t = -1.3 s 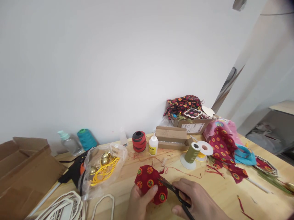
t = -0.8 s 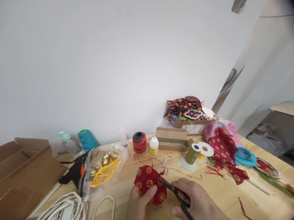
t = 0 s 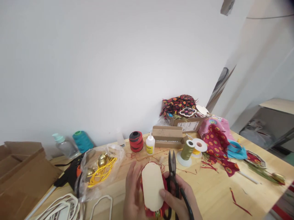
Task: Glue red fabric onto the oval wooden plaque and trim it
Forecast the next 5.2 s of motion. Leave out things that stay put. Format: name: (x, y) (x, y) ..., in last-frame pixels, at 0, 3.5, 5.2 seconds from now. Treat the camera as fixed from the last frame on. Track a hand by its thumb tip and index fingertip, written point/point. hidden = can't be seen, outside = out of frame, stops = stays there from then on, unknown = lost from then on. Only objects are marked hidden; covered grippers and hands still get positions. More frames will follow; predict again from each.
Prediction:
oval wooden plaque with red patterned fabric: (153, 188) (145, 181) (151, 185)
left hand: (150, 185)/(143, 168) (149, 178)/(146, 172) (157, 182)/(152, 177)

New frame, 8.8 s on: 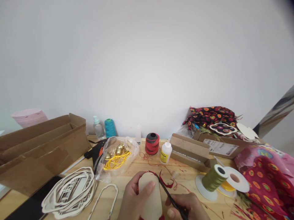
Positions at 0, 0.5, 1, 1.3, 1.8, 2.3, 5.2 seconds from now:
left hand: (155, 179)/(151, 179) (156, 180)/(152, 178) (155, 180)/(150, 178) (155, 180)/(151, 179) (155, 180)/(152, 179) (156, 182)/(152, 180) (159, 187)/(155, 182)

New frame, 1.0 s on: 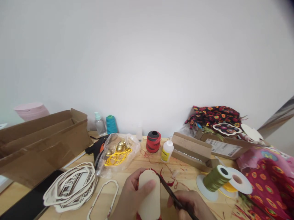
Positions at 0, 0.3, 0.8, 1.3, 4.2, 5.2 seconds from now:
black-handled scissors: (176, 201) (174, 201) hidden hidden (178, 204) (182, 204)
left hand: (156, 178)/(151, 176) (156, 178)/(152, 177) (157, 178)/(153, 177) (158, 180)/(153, 178) (160, 186)/(156, 180) (162, 190)/(159, 183)

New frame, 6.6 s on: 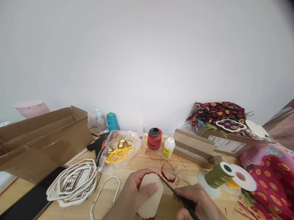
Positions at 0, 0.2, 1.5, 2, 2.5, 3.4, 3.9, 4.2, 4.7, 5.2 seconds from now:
oval wooden plaque with red patterned fabric: (150, 195) (150, 195) (151, 199) (150, 196) (148, 194) (164, 194) (173, 214) (158, 195) (154, 185) (154, 184)
black-handled scissors: (181, 199) (181, 199) (183, 199) (185, 196) (187, 192) (196, 193) (193, 201) (196, 186) (182, 189) (181, 193)
left hand: (160, 183)/(158, 179) (160, 183)/(158, 179) (158, 190)/(157, 182) (159, 186)/(157, 180) (158, 183)/(157, 179) (166, 194)/(176, 185) unknown

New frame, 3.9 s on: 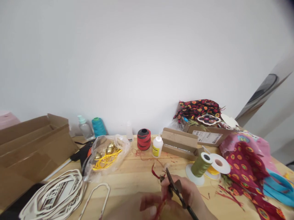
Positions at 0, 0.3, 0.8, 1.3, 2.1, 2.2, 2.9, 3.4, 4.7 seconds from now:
oval wooden plaque with red patterned fabric: (159, 208) (146, 194) (142, 185) (142, 183) (144, 190) (144, 190) (143, 195) (143, 195) (138, 189)
black-handled scissors: (177, 192) (180, 178) (169, 184) (168, 188) (169, 188) (169, 188) (173, 188) (174, 187) (169, 186)
right hand: (166, 202)/(159, 186) (169, 186)/(165, 171) (160, 199)/(162, 179) (164, 193)/(162, 179) (163, 192)/(163, 180) (163, 192)/(163, 180) (172, 186)/(166, 180) (171, 190)/(168, 180) (167, 208)/(160, 179)

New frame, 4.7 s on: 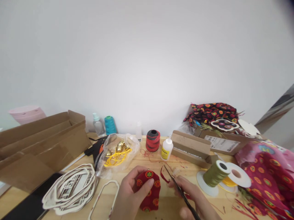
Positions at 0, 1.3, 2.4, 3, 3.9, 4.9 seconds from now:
oval wooden plaque with red patterned fabric: (149, 190) (153, 198) (153, 201) (150, 203) (150, 186) (147, 196)
black-handled scissors: (181, 192) (177, 193) (182, 195) (182, 195) (184, 185) (177, 195)
left hand: (155, 177)/(150, 175) (160, 184)/(156, 181) (162, 188)/(157, 184) (159, 194)/(156, 189) (155, 181)/(151, 179) (156, 178)/(156, 178)
right hand: (180, 214)/(171, 183) (173, 198)/(172, 185) (179, 197)/(176, 189) (185, 196)/(178, 191) (179, 191)/(176, 175) (174, 197)/(172, 188)

